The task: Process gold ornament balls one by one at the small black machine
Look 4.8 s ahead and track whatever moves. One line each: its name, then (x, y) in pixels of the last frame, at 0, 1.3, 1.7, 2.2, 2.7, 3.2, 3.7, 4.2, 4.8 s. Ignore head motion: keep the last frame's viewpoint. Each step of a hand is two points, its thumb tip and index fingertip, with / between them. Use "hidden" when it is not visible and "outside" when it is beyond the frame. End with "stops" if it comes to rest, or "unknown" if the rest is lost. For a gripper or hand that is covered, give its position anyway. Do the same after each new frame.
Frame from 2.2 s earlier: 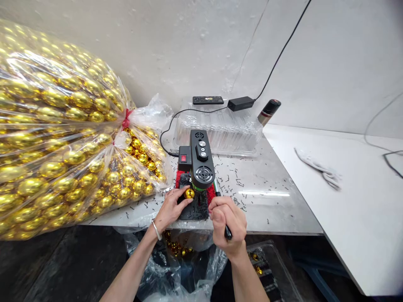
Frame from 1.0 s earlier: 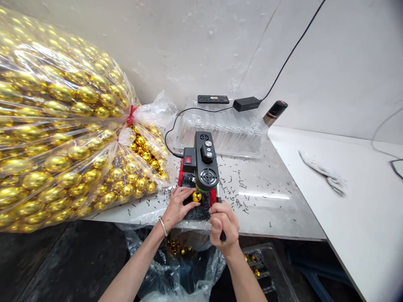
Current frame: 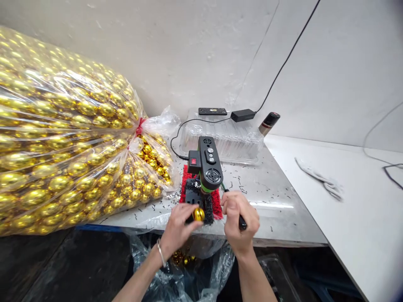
black drill press lever: (240, 221) (233, 225) (234, 225) (233, 225) (234, 227) (238, 223) (224, 229) (221, 226) (235, 226)
gold ornament ball: hidden hidden (165, 191) (185, 199) (191, 196) (198, 198) (200, 200) (200, 200) (202, 236)
gold ornament ball: hidden hidden (154, 208) (176, 212) (183, 211) hidden hidden hidden hidden
left hand: (201, 224)/(201, 208) (174, 165)/(173, 164) (164, 186)/(166, 183) (188, 197)/(186, 193) (194, 196)/(193, 190) (200, 202)/(198, 193) (203, 205)/(203, 200) (203, 205)/(203, 200) (207, 235)/(203, 233)
right hand: (229, 204)/(223, 216) (225, 207)/(220, 219) (225, 207)/(220, 220) (224, 208)/(220, 220) (224, 208)/(219, 220) (226, 204)/(221, 216) (219, 219)/(214, 225) (217, 221)/(210, 223) (227, 207)/(221, 220)

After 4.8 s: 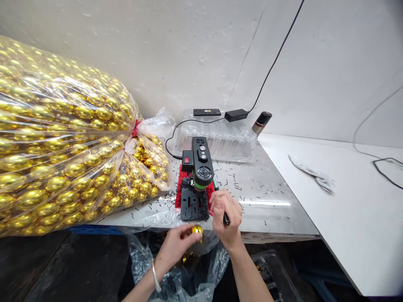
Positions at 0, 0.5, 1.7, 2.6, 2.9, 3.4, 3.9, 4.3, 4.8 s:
black drill press lever: (225, 217) (223, 219) (223, 221) (221, 222) (217, 221) (214, 221) (225, 213) (224, 215) (223, 217)
gold ornament ball: hidden (181, 255) (191, 197) (196, 199) (195, 198) (196, 197) (194, 233) hidden hidden
left hand: (202, 230)/(199, 229) (186, 256)/(187, 242) (194, 200)/(193, 191) (198, 204)/(197, 194) (198, 205)/(198, 195) (198, 204)/(198, 194) (196, 242)/(199, 224) (160, 182)/(166, 181) (169, 177)/(166, 174)
right hand: (218, 200)/(212, 212) (215, 202)/(210, 214) (214, 205)/(209, 214) (213, 208)/(208, 215) (212, 214)/(205, 216) (211, 214)/(205, 218) (217, 198)/(212, 209) (216, 199)/(210, 211) (215, 201)/(210, 212)

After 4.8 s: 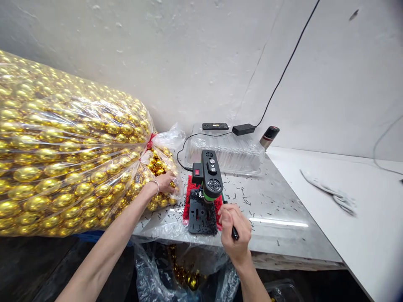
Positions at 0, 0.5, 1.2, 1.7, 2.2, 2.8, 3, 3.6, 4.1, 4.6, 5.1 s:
black drill press lever: (234, 232) (234, 232) (234, 232) (234, 233) (233, 233) (234, 233) (234, 233) (226, 238) (222, 235) (236, 229) (235, 232)
gold ornament ball: hidden hidden (183, 220) (188, 220) (185, 216) (198, 211) (201, 210) (204, 210) (205, 211) (200, 264) hidden
gold ornament ball: hidden hidden (174, 234) (176, 237) (177, 230) hidden hidden hidden hidden (182, 282) (187, 245)
right hand: (225, 214)/(220, 226) (225, 215)/(220, 226) (225, 216)/(220, 228) (225, 216)/(219, 226) (225, 216)/(219, 227) (225, 216)/(219, 227) (225, 216)/(219, 227) (221, 225)/(216, 231) (219, 228)/(213, 233) (227, 212)/(223, 223) (226, 213)/(221, 225)

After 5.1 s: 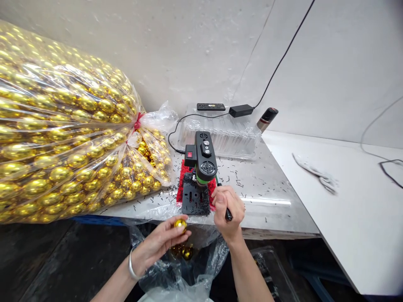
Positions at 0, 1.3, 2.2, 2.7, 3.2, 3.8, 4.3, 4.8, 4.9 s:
black drill press lever: (227, 213) (222, 218) (232, 207) (227, 211) (225, 213) (226, 215) (226, 215) (219, 218) (218, 217)
gold ornament ball: (180, 226) (198, 193) (194, 206) hidden hidden hidden hidden hidden hidden
gold ornament ball: hidden hidden hidden hidden hidden (159, 181) (194, 192) (197, 193) (198, 193)
left hand: (184, 230)/(187, 219) (200, 197)/(198, 188) (198, 212)/(195, 200) (156, 167)/(161, 167) (171, 159)/(171, 157) (160, 181)/(162, 180) (194, 196)/(195, 186) (199, 197)/(198, 189) (199, 197)/(199, 190)
right hand: (219, 196)/(214, 207) (215, 205)/(209, 211) (223, 188)/(216, 200) (219, 194)/(214, 205) (219, 197)/(212, 208) (218, 197)/(212, 208) (218, 198)/(212, 209) (215, 207)/(208, 213) (214, 210)/(207, 213)

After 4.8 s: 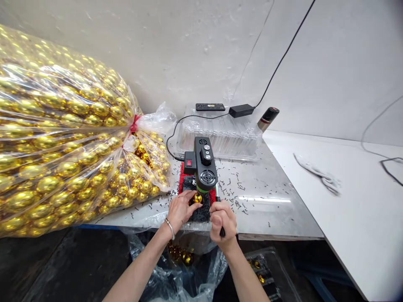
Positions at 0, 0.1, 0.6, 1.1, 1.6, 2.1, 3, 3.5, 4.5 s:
black drill press lever: (222, 228) (220, 227) (229, 227) (229, 226) (229, 227) (228, 228) (218, 226) (237, 216) (230, 224)
gold ornament ball: hidden hidden hidden (178, 274) (184, 207) (195, 198) (198, 197) (194, 204) hidden
left hand: (200, 202)/(198, 194) (200, 202)/(199, 194) (199, 202)/(198, 193) (189, 254)/(190, 257) (187, 206)/(187, 201) (198, 203)/(196, 193) (200, 202)/(198, 193) (198, 209)/(195, 197) (171, 169)/(166, 161)
right hand: (217, 217)/(210, 222) (216, 219)/(208, 222) (221, 210)/(214, 219) (221, 208)/(214, 221) (221, 208)/(214, 221) (220, 210)/(213, 220) (214, 218)/(207, 220) (226, 197)/(218, 211) (222, 205)/(215, 217)

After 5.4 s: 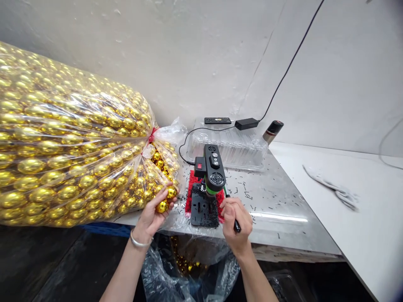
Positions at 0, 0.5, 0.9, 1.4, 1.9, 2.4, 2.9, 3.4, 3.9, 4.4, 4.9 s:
black drill press lever: (236, 224) (235, 225) (235, 226) (228, 228) (224, 227) (236, 223) (235, 225) (235, 226) (235, 228) (229, 228) (225, 227)
gold ornament ball: (171, 192) (201, 202) (205, 203) (206, 203) (206, 203) (205, 260) hidden hidden hidden hidden hidden
gold ornament ball: (161, 206) hidden hidden hidden hidden (190, 273) (188, 224) (201, 200) (205, 204) stops
left hand: (168, 193)/(172, 185) (204, 203)/(202, 195) (207, 207)/(205, 199) (208, 208)/(206, 200) (208, 208)/(206, 200) (203, 250)/(204, 260) (189, 218)/(193, 215) (204, 201)/(201, 195) (205, 206)/(205, 198) stops
right hand: (228, 208)/(221, 219) (227, 208)/(222, 219) (227, 210)/(220, 218) (224, 220)/(217, 223) (221, 220)/(215, 224) (228, 207)/(223, 217) (227, 208)/(222, 219) (226, 209)/(222, 219) (226, 211)/(221, 220) (223, 220)/(217, 223) (222, 220)/(215, 223)

